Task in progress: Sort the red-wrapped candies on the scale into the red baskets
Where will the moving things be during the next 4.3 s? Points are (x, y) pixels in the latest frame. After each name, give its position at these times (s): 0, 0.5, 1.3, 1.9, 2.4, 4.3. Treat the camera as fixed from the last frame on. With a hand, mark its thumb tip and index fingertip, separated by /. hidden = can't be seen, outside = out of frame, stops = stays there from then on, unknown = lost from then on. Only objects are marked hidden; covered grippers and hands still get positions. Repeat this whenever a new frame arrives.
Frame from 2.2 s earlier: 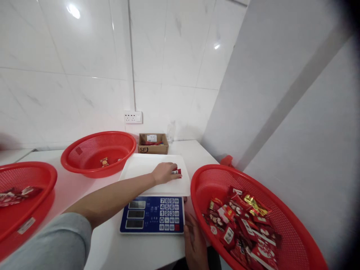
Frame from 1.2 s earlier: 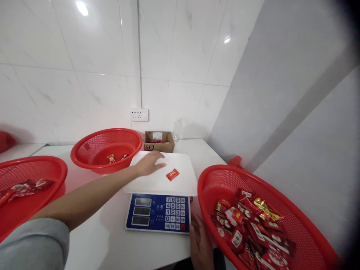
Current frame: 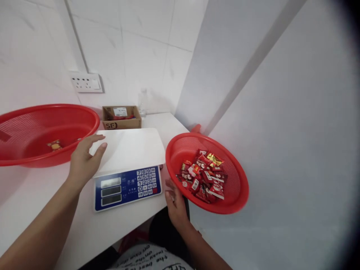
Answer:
red candy packet with round white logo: hidden hidden hidden (179, 150) (132, 160) (132, 160)
red candy with white label: hidden hidden hidden (171, 136) (131, 146) (115, 149)
left hand: (105, 143)/(104, 137) (114, 144)/(116, 138) (108, 147)/(111, 140) (121, 155)/(125, 148) (126, 169)/(129, 149) (128, 171)/(131, 155)
right hand: (166, 192)/(167, 181) (186, 183)/(171, 184) (196, 168)/(190, 155) (175, 138)/(177, 131) (141, 146)/(142, 136) unknown

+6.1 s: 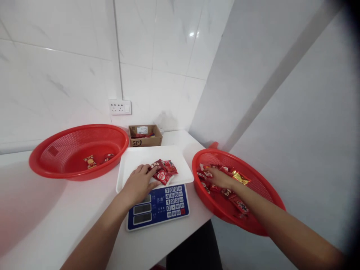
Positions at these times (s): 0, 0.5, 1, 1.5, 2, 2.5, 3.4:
red and white candy: hidden hidden hidden (210, 165) (175, 167) (140, 168) (140, 164)
left hand: (158, 181)/(159, 166) (158, 175)/(156, 162) (156, 176)/(155, 163) (152, 177)/(149, 166) (155, 181)/(151, 161) (160, 187)/(160, 167) (168, 177)/(169, 163)
right hand: (206, 179)/(200, 169) (215, 194)/(206, 180) (216, 200)/(214, 192) (207, 166)/(210, 170) (169, 169)/(164, 161) (191, 218)/(185, 212) (191, 211)/(187, 208)

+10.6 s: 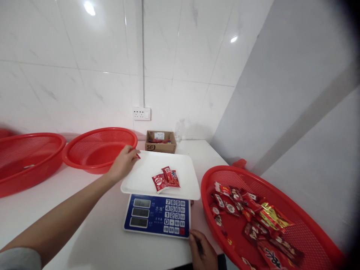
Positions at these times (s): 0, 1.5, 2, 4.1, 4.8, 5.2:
bright red candy packet: (174, 178) (174, 178) (168, 156) hidden hidden hidden
red candy with yellow print: (137, 156) (106, 157) stops
left hand: (138, 157)/(141, 153) (158, 169)/(166, 159) (165, 158)/(168, 153) (128, 151)/(127, 158) (119, 176)/(121, 176) (122, 178)/(122, 178)

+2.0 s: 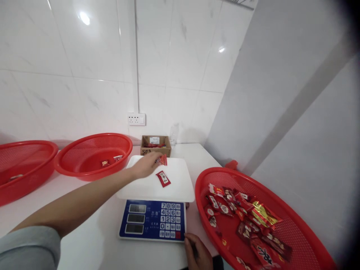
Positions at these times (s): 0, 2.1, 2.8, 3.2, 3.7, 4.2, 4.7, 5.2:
bunch of dark red candies: hidden (211, 200) (211, 200) (211, 200) (211, 200) (213, 203) (215, 206) (216, 208)
left hand: (159, 162)/(162, 157) (123, 156)/(122, 164) (114, 183)/(116, 182) (116, 184)/(117, 184) (116, 184)/(117, 179) (118, 186)/(116, 179) (118, 184)/(119, 179) (116, 184)/(119, 180)

